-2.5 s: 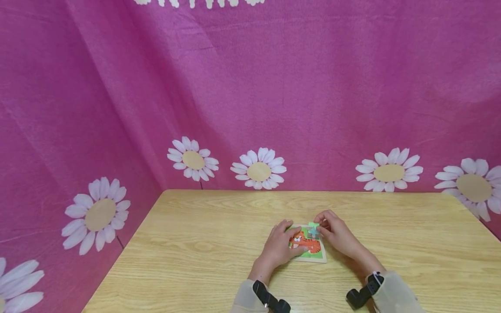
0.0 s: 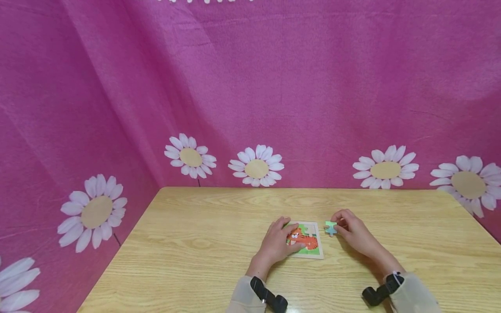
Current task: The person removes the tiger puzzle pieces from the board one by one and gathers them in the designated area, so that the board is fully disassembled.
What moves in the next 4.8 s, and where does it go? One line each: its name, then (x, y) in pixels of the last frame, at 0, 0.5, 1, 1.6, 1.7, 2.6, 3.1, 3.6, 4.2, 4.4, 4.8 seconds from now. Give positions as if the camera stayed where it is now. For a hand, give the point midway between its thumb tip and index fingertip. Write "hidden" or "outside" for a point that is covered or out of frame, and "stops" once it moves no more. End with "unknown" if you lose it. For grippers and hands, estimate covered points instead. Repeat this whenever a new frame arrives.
green leaf puzzle piece: (330, 228) (337, 228) (342, 228) stops
right hand: (333, 221) (339, 221) (343, 222) (346, 222) (346, 222) (342, 222) (340, 223) (340, 221) (325, 227) (320, 229) (312, 233)

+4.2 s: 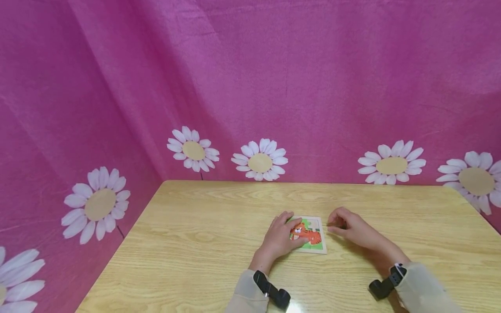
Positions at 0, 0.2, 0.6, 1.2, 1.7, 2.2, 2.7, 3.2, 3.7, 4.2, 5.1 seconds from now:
orange tiger-back puzzle piece: (314, 235) (314, 235) (314, 235) (313, 235) (313, 235) (313, 234) (314, 234) (314, 234) (315, 231) (317, 231) (324, 231)
right hand: (328, 223) (323, 225) (315, 229) (313, 229) (314, 229) (316, 227) (316, 227) (316, 228) (317, 225) (317, 225) (326, 224)

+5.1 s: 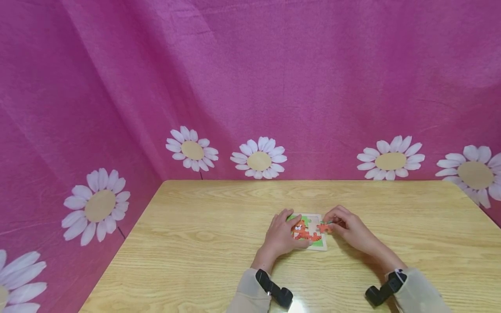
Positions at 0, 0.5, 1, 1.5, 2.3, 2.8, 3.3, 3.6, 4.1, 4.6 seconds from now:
orange tiger-back puzzle piece: (324, 228) (331, 226) (338, 226) (348, 225) (360, 224) (364, 223) stops
right hand: (326, 221) (331, 219) (340, 218) (349, 218) (360, 216) (365, 216) (363, 214) stops

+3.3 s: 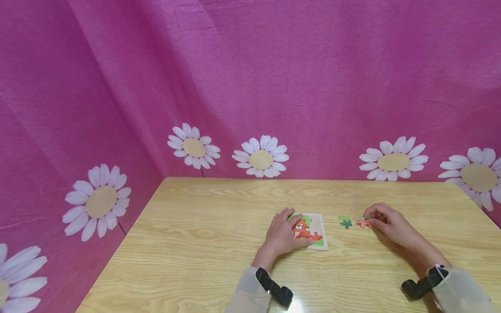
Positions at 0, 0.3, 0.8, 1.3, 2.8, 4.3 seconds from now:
right hand: (365, 214) (364, 213) (363, 215) (361, 214) (317, 233) (318, 232)

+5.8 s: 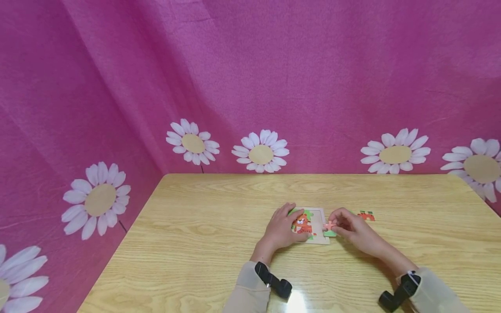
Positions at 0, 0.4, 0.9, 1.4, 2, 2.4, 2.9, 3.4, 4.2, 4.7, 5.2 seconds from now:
orange and green corner puzzle piece: (330, 229) (336, 228) (347, 226) (359, 225) (374, 222) (380, 220) (386, 219) stops
right hand: (329, 221) (336, 220) (346, 219) (357, 216) (372, 214) (379, 212) (384, 209) stops

